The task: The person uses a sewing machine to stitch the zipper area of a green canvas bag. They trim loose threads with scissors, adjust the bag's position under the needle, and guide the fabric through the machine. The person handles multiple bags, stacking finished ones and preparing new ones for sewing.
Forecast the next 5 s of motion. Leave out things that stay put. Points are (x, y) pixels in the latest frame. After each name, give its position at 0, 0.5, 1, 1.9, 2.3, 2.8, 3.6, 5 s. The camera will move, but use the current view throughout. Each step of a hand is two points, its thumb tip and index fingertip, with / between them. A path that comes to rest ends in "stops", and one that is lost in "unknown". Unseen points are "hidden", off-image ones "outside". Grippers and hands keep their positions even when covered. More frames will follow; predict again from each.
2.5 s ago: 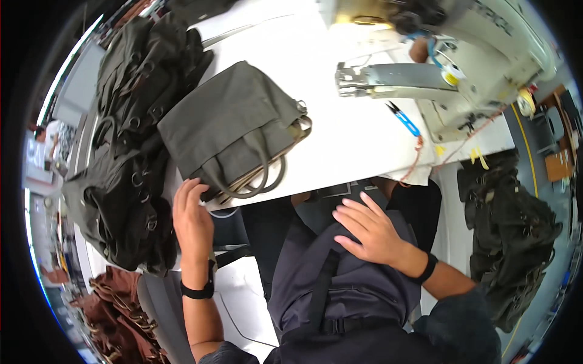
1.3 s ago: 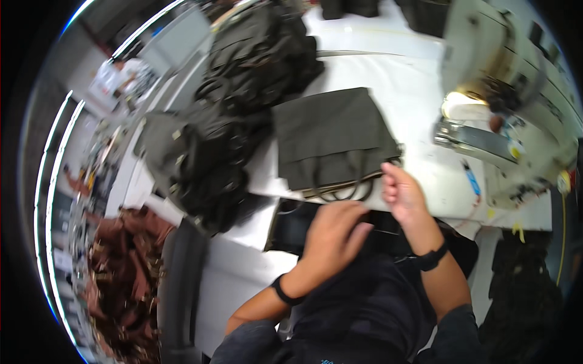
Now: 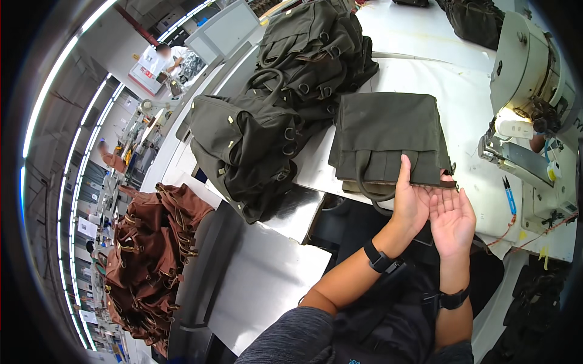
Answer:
green canvas bag with handles: (390, 141) (392, 138) (396, 128) (444, 94) (448, 94) (440, 96) (442, 102) (423, 113)
left hand: (400, 154)/(436, 164) (403, 149)/(434, 155) (395, 142)/(415, 140) (465, 85)/(475, 90) (470, 89)/(487, 100) (459, 87)/(474, 102) (462, 91)/(477, 102) (455, 109)/(460, 111)
right hand: (463, 190)/(450, 175) (473, 185)/(457, 168) (457, 190)/(444, 179) (501, 147)/(504, 147) (490, 134)/(491, 135) (469, 125)/(470, 123) (485, 134)/(485, 130) (489, 135)/(489, 134)

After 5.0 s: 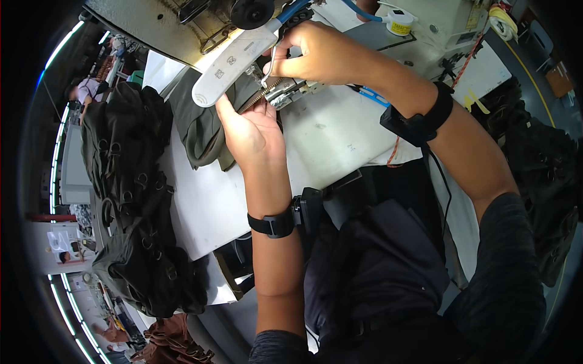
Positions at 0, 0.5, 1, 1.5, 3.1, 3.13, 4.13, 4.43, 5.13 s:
green canvas bag with handles: (215, 114) (212, 117) (204, 113) (234, 98) (217, 114) (217, 115) (226, 112) (232, 120) (230, 104)
left hand: (220, 91)/(237, 78) (245, 89)/(255, 85) (251, 93)/(264, 90) (272, 69)/(301, 63) (258, 91)/(271, 84) (258, 91)/(271, 83) (258, 110)/(263, 97) (293, 156)/(298, 151) (256, 114)/(253, 114)
right hand: (271, 74)/(279, 69) (275, 75)/(281, 73) (286, 80)/(300, 73) (317, 41)/(315, 36) (271, 60)/(282, 64) (272, 62)/(283, 65) (278, 65)/(285, 46) stops

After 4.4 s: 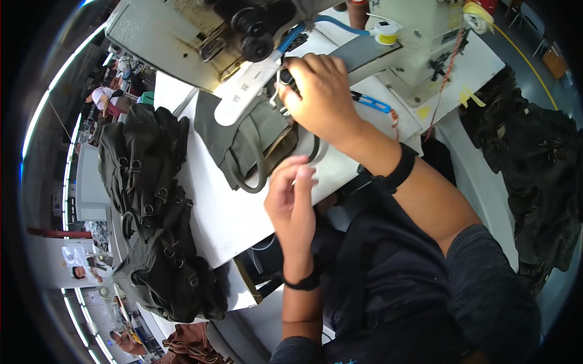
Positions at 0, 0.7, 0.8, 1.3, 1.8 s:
green canvas bag with handles: (246, 135) (243, 121) (238, 122) (236, 130) (237, 131)
left hand: (303, 163)/(306, 159) (267, 128)/(264, 128) (258, 123)/(254, 124) (290, 142)/(278, 124) (269, 136)/(275, 116)

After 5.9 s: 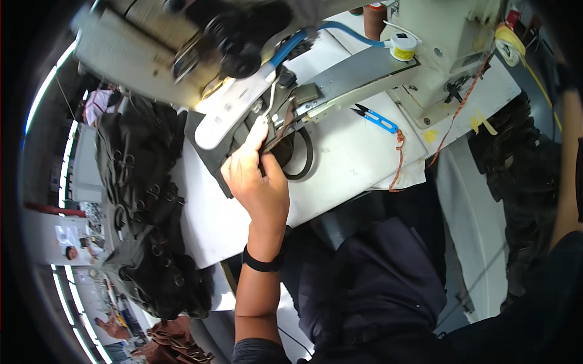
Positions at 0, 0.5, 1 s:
green canvas bag with handles: (239, 144) (242, 142) (248, 127)
left hand: (260, 154)/(262, 126) (259, 156)/(260, 132) (269, 139)/(265, 133)

